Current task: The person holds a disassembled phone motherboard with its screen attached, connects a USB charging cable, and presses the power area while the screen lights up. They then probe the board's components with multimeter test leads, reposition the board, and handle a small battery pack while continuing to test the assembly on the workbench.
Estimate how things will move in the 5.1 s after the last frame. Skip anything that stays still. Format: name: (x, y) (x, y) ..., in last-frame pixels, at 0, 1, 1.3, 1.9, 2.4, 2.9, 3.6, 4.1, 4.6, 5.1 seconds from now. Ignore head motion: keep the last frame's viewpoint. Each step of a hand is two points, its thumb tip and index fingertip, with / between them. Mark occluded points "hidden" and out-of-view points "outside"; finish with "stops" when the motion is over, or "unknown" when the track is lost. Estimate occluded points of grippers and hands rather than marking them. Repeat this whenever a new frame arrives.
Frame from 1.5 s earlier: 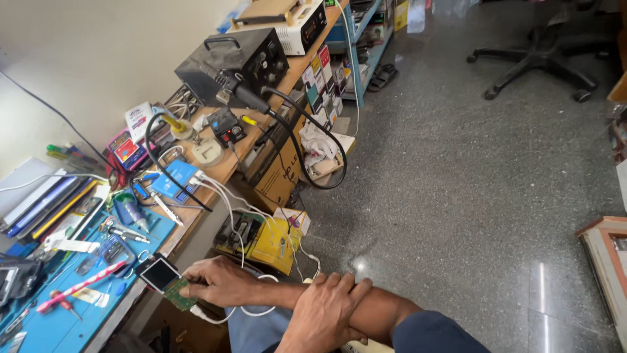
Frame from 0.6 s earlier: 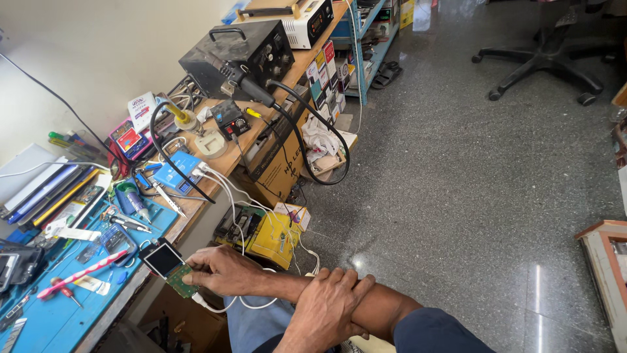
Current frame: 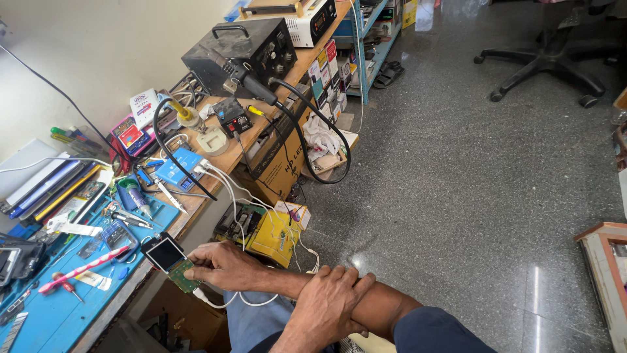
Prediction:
phone motherboard with screen and attached cable: (174, 265) (175, 264) (174, 264) (173, 262) (170, 269) (185, 260) (90, 281) (60, 294) (110, 293) (120, 277)
left hand: (362, 334)/(367, 279) (362, 336)/(370, 278) (288, 297)/(281, 267) (188, 283)/(176, 267) (181, 282)/(173, 272) (186, 276)/(178, 267) (90, 296)/(83, 283) (56, 334)/(49, 316) (119, 308)/(118, 305) (127, 294)/(126, 289)
right hand: (178, 276)/(180, 266) (179, 277)/(180, 264) (180, 275)/(185, 263) (187, 278)/(187, 268) (185, 281)/(186, 269) (196, 274)/(199, 268) (114, 288)/(119, 285) (77, 306)/(76, 306) (111, 301)/(117, 293) (118, 284)/(122, 279)

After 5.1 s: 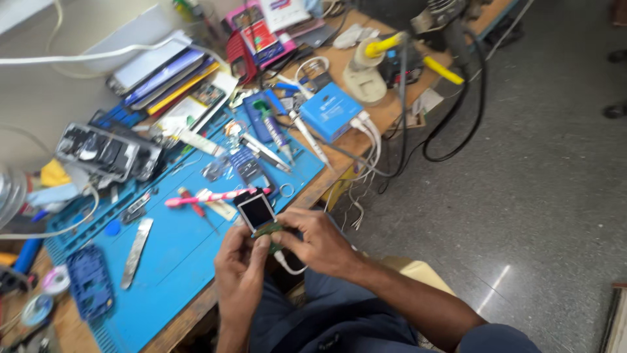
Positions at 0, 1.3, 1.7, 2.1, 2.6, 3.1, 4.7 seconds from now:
phone motherboard with screen and attached cable: (263, 224) (233, 222) (233, 225) (222, 221) (210, 227) (209, 231) (237, 187)
left hand: (264, 240)/(261, 234) (236, 233)/(233, 236) (237, 238)/(236, 238) (224, 236)/(223, 234) (212, 240)/(213, 236) (212, 243)/(215, 237) (247, 190)/(247, 184)
right hand: (273, 238)/(270, 229) (250, 239)/(250, 230) (251, 238)/(252, 228) (259, 211)/(242, 197) unknown

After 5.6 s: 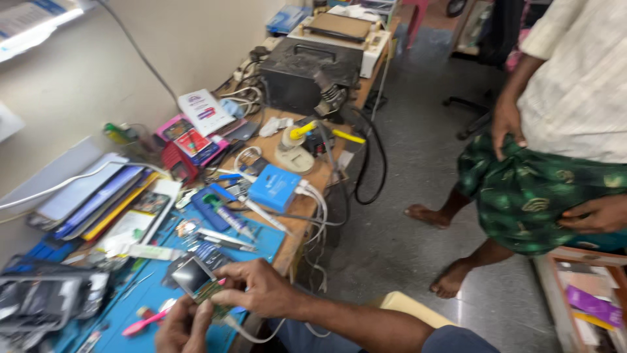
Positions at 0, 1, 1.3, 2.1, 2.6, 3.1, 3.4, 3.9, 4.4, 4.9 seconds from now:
phone motherboard with screen and attached cable: (202, 286) (219, 278) (218, 276) (217, 281) (218, 277) (219, 278) (220, 270) (218, 273) (214, 275) (212, 275)
left hand: (211, 299)/(205, 285) (220, 293)/(218, 288) (219, 293)/(218, 285) (188, 288)/(196, 293) (179, 288)/(197, 287) (190, 286)/(200, 288) (217, 291)/(215, 279) (222, 289)/(220, 289) (218, 290)/(221, 287) (214, 291)/(216, 294)
right hand: (218, 299)/(209, 282) (227, 292)/(216, 277) (229, 290)/(219, 274) (227, 297)/(217, 281) (229, 292)/(219, 274) (230, 293)/(220, 278) (230, 287)/(221, 270) (228, 289)/(220, 270) (225, 292)/(215, 274) (220, 292)/(213, 279)

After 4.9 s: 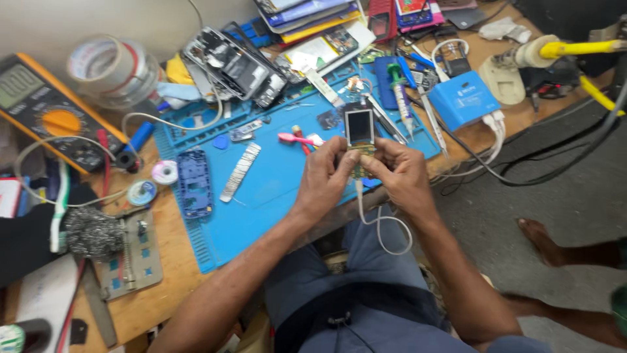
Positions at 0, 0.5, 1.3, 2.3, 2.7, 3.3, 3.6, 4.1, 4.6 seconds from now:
phone motherboard with screen and attached cable: (360, 140) (342, 142) (343, 143) (344, 143) (343, 141) (341, 142) (341, 141) (340, 142) (335, 140)
left hand: (354, 154)/(350, 158) (338, 154)/(336, 161) (340, 154)/(342, 157) (340, 154)/(342, 158) (335, 156)/(337, 158) (335, 154)/(336, 156) (336, 155)/(337, 156) (331, 154)/(330, 158) (328, 152)/(329, 156)
right hand: (359, 159)/(356, 144) (349, 162)/(345, 144) stops

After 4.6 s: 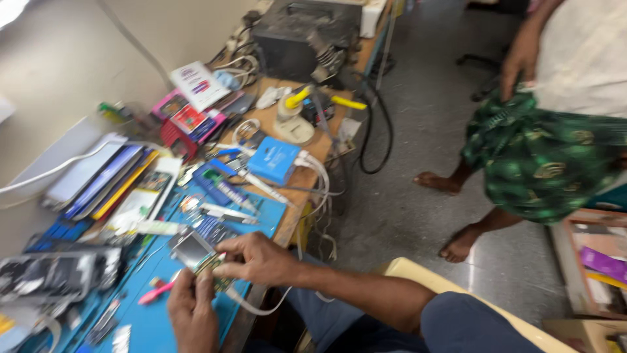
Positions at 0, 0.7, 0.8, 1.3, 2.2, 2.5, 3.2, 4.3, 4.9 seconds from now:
phone motherboard with screen and attached cable: (202, 260) (206, 256) (216, 253) (209, 256) (205, 257) (201, 259) (207, 255) (206, 255) (150, 343)
left hand: (207, 272)/(212, 273) (213, 273)/(209, 265) (219, 270)/(208, 258) (217, 263)/(218, 266) (213, 268)/(216, 268) (210, 269)/(214, 271) (214, 269)/(210, 270) (216, 264)/(219, 264) (170, 329)/(165, 315)
right hand: (217, 273)/(211, 255) (219, 271)/(215, 264) (225, 268)/(220, 265) (229, 264)/(221, 254) (224, 267)/(222, 261) (216, 271)/(208, 261) (222, 266)/(216, 262) (225, 265)/(218, 256) (184, 348)/(161, 328)

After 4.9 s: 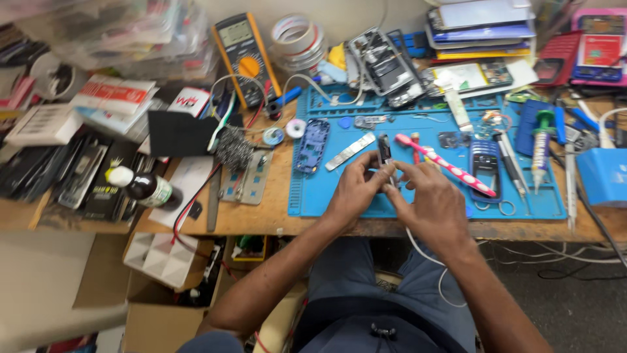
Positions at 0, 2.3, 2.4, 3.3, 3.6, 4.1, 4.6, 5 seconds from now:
phone motherboard with screen and attached cable: (387, 162) hidden hidden (370, 183) stops
white and red battery package: hidden hidden hidden outside (359, 175) (355, 158) (285, 147) (234, 142)
black and white phone battery: hidden hidden hidden hidden (339, 196) (336, 166) (316, 149) (305, 178)

